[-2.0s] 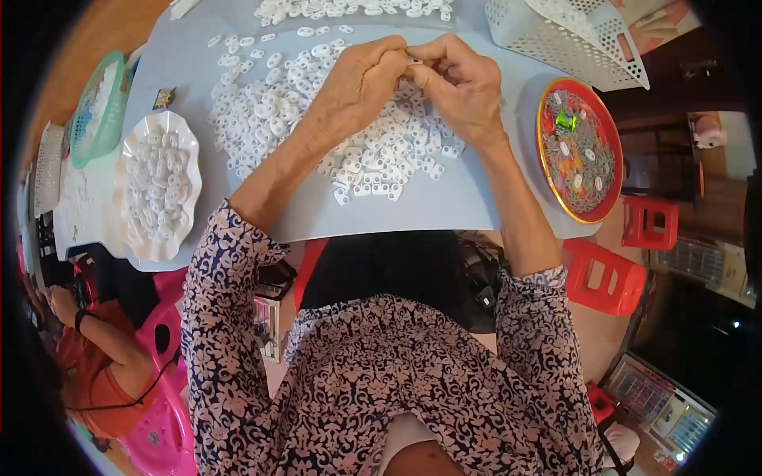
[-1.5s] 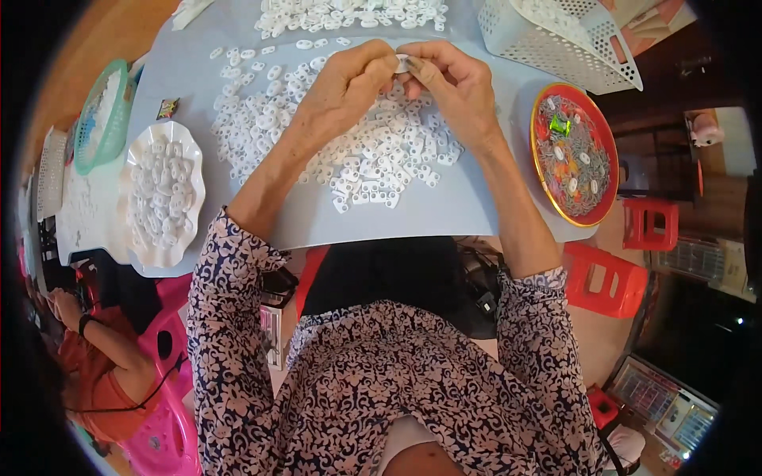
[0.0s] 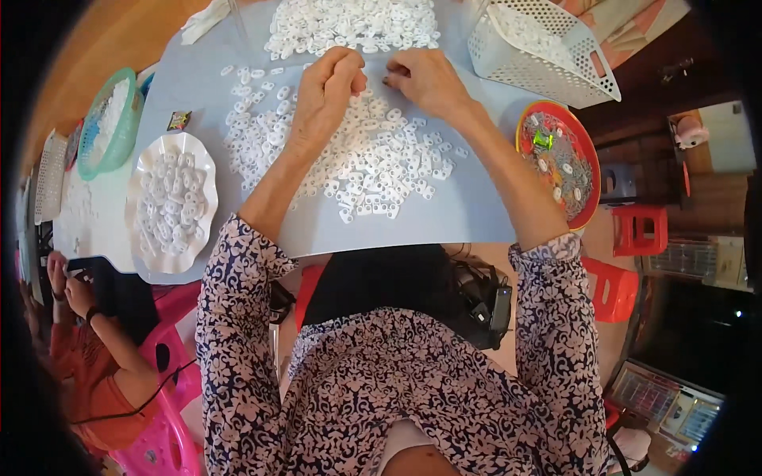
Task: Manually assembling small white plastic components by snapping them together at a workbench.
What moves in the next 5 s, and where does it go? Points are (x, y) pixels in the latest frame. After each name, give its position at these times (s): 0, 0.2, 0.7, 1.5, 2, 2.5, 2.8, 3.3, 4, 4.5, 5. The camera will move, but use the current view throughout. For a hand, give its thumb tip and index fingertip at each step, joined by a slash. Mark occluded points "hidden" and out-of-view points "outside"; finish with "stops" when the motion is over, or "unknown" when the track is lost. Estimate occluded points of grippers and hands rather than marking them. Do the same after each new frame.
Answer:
small white oval plastic piece: (362, 70) (363, 73) (374, 67) (379, 70) (363, 69) (371, 72) (376, 75) (383, 79) (389, 82) stops
left hand: (351, 57)/(360, 70) (352, 61)/(362, 72) (361, 56)/(373, 77) (380, 80)/(383, 87) (357, 64)/(368, 78) (371, 73)/(376, 87) (375, 77)/(377, 92) (381, 84)/(383, 97) (386, 86)/(387, 101) stops
right hand: (393, 77)/(394, 68) (390, 78)/(388, 71) (386, 61)/(378, 56) (390, 70)/(393, 78) (403, 73)/(401, 70) (469, 106)/(467, 105) (463, 108)/(464, 106) (464, 107)/(465, 106) (461, 104)/(452, 95) (458, 102)/(457, 99) (454, 110)/(452, 106)

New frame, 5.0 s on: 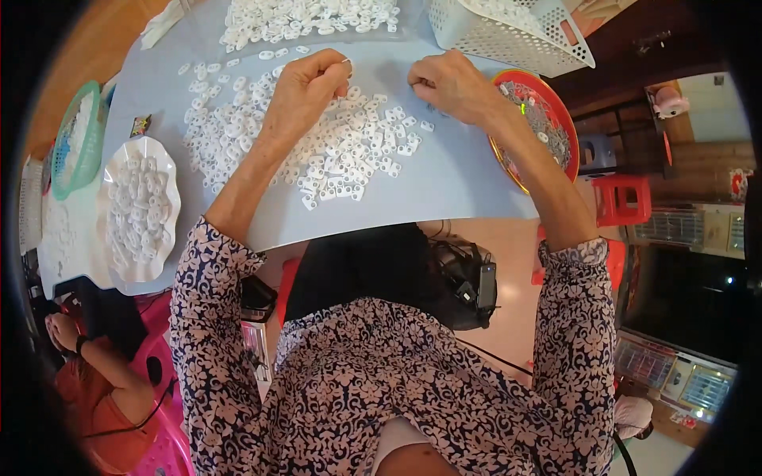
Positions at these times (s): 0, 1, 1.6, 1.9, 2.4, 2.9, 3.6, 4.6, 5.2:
right hand: (420, 84)/(417, 80) (424, 81)/(421, 77) (437, 86)/(437, 85) (437, 79)/(435, 77) (358, 59)/(353, 57) (360, 61)/(356, 49) (365, 57)/(360, 44) (363, 58)/(357, 67) (364, 61)/(355, 67)

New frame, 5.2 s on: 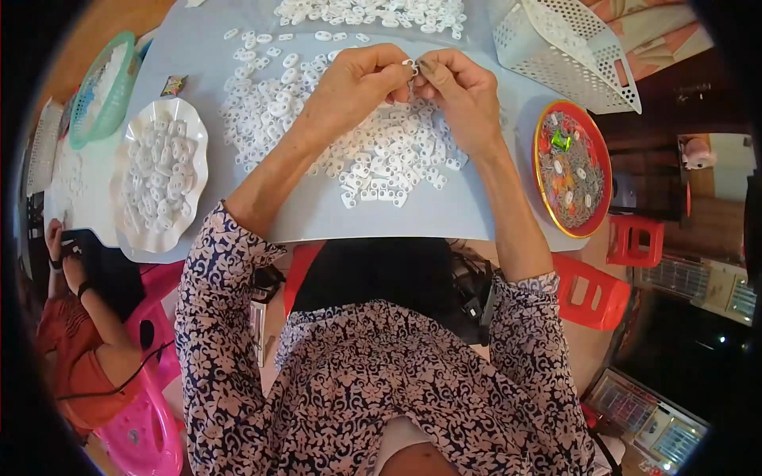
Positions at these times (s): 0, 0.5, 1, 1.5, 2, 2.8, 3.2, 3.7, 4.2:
small white oval plastic piece: (411, 67) (416, 67) (414, 61) (430, 57) (415, 62) (416, 62) (419, 61) (411, 67) (407, 72)
small white oval plastic piece: hidden hidden hidden hidden hidden hidden (394, 62) (402, 81) hidden
left hand: (407, 70)/(410, 87) (410, 71)/(418, 84) (407, 65)/(414, 81) (381, 57)/(384, 61) (377, 100)/(378, 92) (383, 95)/(383, 90) (387, 53)/(399, 57) (398, 69)/(400, 43) (401, 75)/(392, 32)

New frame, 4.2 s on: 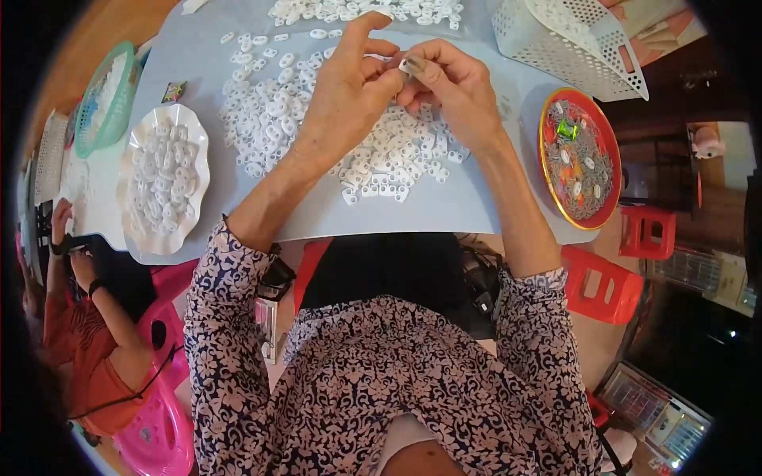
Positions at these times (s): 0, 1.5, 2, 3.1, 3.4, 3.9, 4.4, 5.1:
small white oval plastic piece: hidden (391, 53) (391, 55) (396, 58) (400, 61) (400, 63) (399, 64) (399, 72)
left hand: (399, 69)/(387, 26) (377, 51)/(388, 66) (381, 56)/(390, 71) (386, 58)/(391, 78) (384, 60)/(389, 80) (386, 60)/(383, 84) (387, 58)/(384, 83) (390, 65)/(377, 86)
right hand: (416, 61)/(401, 65) (410, 70)/(404, 51) (406, 75)/(403, 49) (407, 73)/(398, 49) (405, 76)/(395, 53) (401, 79)/(394, 53) (396, 82)/(396, 55) (390, 89)/(395, 67)

